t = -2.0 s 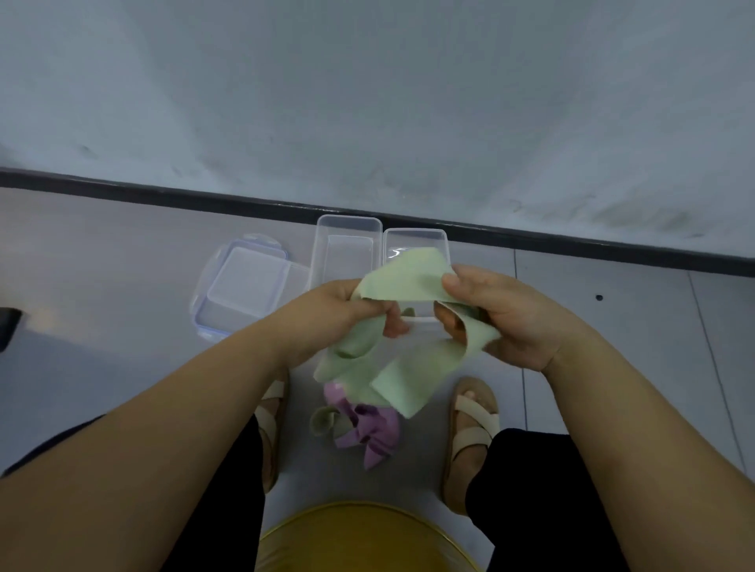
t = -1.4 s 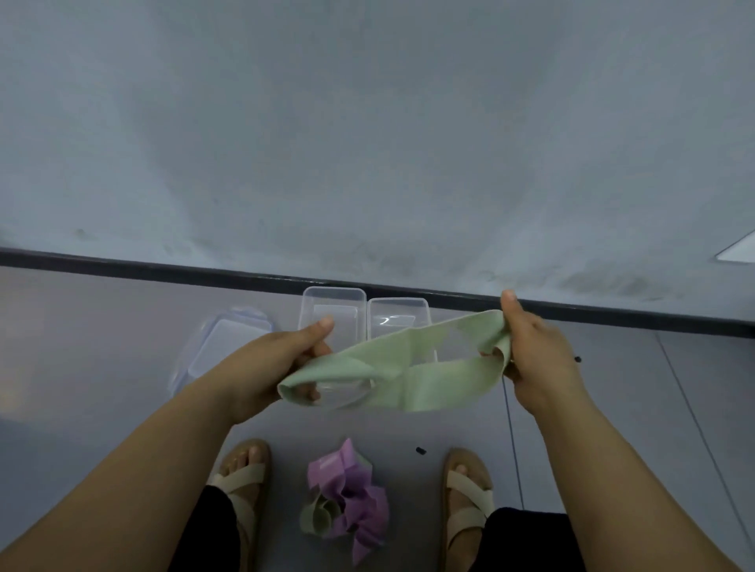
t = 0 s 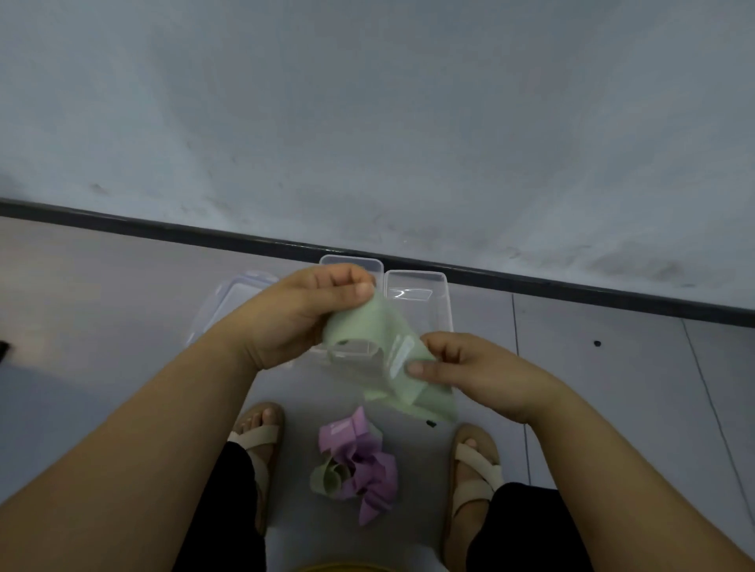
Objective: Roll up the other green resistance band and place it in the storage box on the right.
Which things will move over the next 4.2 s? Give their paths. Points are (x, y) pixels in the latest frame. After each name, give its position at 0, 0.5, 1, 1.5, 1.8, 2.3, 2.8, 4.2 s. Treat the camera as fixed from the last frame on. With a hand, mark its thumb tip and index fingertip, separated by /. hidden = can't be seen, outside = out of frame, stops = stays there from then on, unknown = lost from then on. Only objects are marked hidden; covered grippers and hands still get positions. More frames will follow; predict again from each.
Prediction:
light green resistance band: (383, 351) (457, 320) (416, 315) (411, 316) (428, 312) (424, 348) (432, 323) (427, 256)
left hand: (371, 293)/(374, 299) (383, 345)/(354, 363) (330, 321)/(311, 314) (322, 331)/(321, 317) (325, 336)/(318, 333) (329, 355)/(323, 340) (430, 286)/(433, 284) (405, 229)/(427, 221)
right hand: (403, 369)/(398, 372) (556, 258)/(571, 287) (516, 296)/(508, 297) (516, 297)/(513, 280) (545, 282)/(547, 267) (488, 292)/(489, 271) (439, 293)/(442, 267) (443, 224)/(436, 221)

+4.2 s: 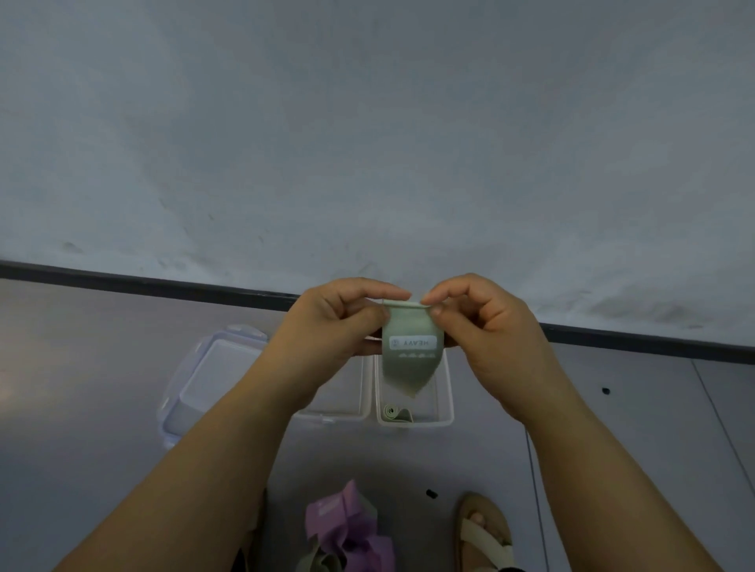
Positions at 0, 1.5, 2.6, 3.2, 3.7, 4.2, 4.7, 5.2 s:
light green resistance band: (412, 342) (404, 348) (408, 357) (398, 348) (408, 346) (377, 358) (382, 408) (386, 395)
left hand: (386, 308)/(410, 301) (416, 319)/(412, 309) (406, 322)/(407, 305) (399, 320)/(402, 301) (401, 319)/(399, 293) (390, 334)/(403, 335) (403, 383)/(414, 386) (401, 372)/(411, 374)
right hand: (429, 303)/(420, 304) (409, 315)/(409, 302) (410, 311)/(406, 298) (407, 314)/(406, 286) (413, 311)/(410, 302) (405, 376)/(388, 310) (400, 446)/(360, 354) (396, 431)/(368, 334)

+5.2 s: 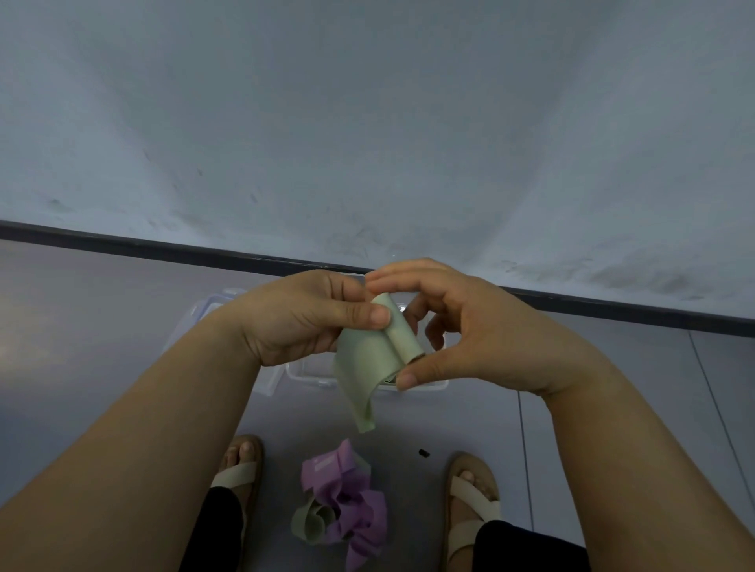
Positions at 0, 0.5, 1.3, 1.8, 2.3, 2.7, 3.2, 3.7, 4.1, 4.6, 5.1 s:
light green resistance band: (376, 348) (377, 327) (398, 295) (388, 298) (397, 286) (369, 298) (367, 343) (387, 325) (385, 320) (385, 333) (385, 337)
left hand: (391, 323)/(403, 329) (394, 302)/(401, 310) (395, 261)/(400, 247) (391, 271)/(394, 244) (397, 267)/(401, 253) (389, 268)/(392, 271) (399, 327)/(407, 322) (403, 335)/(417, 330) (411, 353)/(433, 327) (414, 359)/(425, 341) (425, 322)/(412, 335)
right hand: (386, 385)/(359, 285) (388, 350)/(374, 268) (410, 256)/(409, 241) (410, 249)/(402, 249) (412, 265)/(416, 241) (384, 302)/(392, 261) (381, 381)/(355, 285) (400, 362)/(381, 275) (405, 372)/(385, 272) (409, 373)/(394, 292) (396, 375)/(377, 280)

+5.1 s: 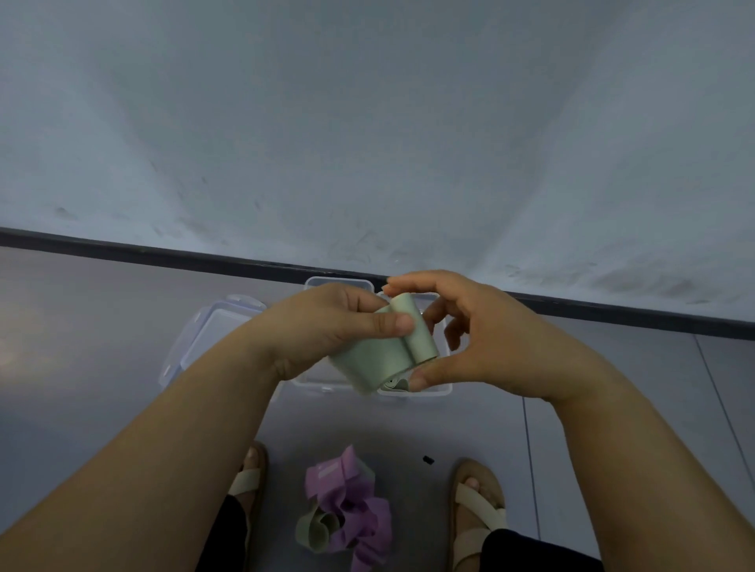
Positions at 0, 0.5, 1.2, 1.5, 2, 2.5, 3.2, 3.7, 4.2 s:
light green resistance band: (389, 344) (393, 351) (379, 326) (388, 300) (407, 295) (398, 290) (403, 298) (371, 309) (376, 344)
left hand: (429, 329)/(416, 342) (425, 343)/(422, 346) (407, 300)/(410, 300) (401, 279)/(401, 269) (403, 274)/(410, 256) (391, 277)/(398, 250) (399, 268)/(405, 256) (392, 278)/(396, 290) (406, 312)/(413, 335)
right hand: (401, 383)/(380, 288) (402, 386)/(388, 305) (398, 344)/(385, 271) (418, 259)/(406, 272) (418, 253)/(418, 256) (405, 275)/(411, 255) (419, 259)/(420, 253) (387, 323)/(391, 262) (389, 386)/(372, 293)

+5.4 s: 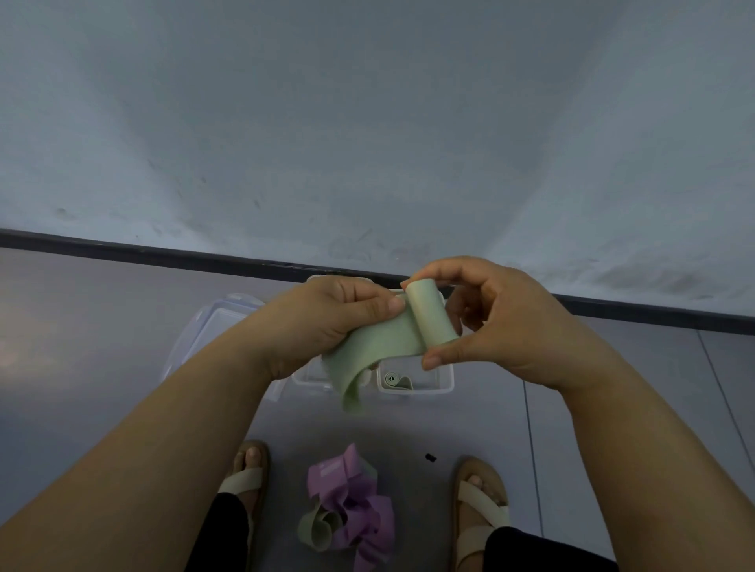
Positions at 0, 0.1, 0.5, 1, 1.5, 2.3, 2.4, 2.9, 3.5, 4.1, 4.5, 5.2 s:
light green resistance band: (399, 333) (395, 332) (389, 348) (394, 335) (402, 340) (390, 334) (395, 330) (422, 310) (397, 341) (389, 364) (392, 343) (407, 343)
left hand: (408, 299)/(413, 323) (403, 290)/(402, 324) (420, 312)/(409, 334) (422, 318)/(418, 328) (419, 318)/(422, 338) (423, 319)/(416, 323) (416, 315)/(420, 318) (407, 322)/(402, 341) (392, 350)/(413, 322) (426, 334)/(415, 344) (418, 321)/(413, 331) (412, 334)/(424, 344)
right hand: (419, 372)/(406, 284) (413, 374)/(400, 292) (402, 374)/(394, 298) (409, 374)/(391, 273) (413, 391)/(397, 295) (402, 372)/(388, 267) (411, 369)/(389, 267) (471, 340)/(437, 252) (422, 379)/(408, 290) (403, 394)/(386, 326) (411, 379)/(393, 281) (429, 375)/(403, 288)

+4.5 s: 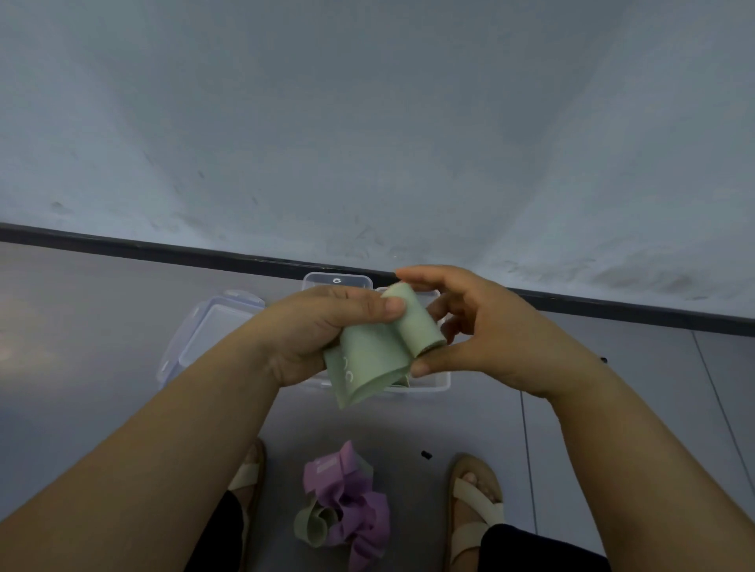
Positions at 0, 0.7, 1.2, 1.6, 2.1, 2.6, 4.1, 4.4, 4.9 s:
light green resistance band: (389, 340) (404, 340) (395, 359) (401, 334) (421, 332) (407, 346) (418, 319) (417, 328) (414, 348)
left hand: (415, 318)/(410, 329) (409, 330)/(421, 341) (409, 336)/(407, 345) (416, 316)/(423, 326) (402, 347)/(407, 340) (413, 339)/(408, 336) (415, 335)/(426, 327) (401, 339)/(415, 328) (420, 351)/(411, 339)
right hand: (407, 375)/(391, 278) (425, 371)/(401, 285) (409, 395)/(390, 321) (405, 380)/(385, 284) (437, 376)/(414, 287) (407, 383)/(400, 314) (414, 372)/(409, 288) (416, 372)/(405, 290) (401, 390)/(394, 327)

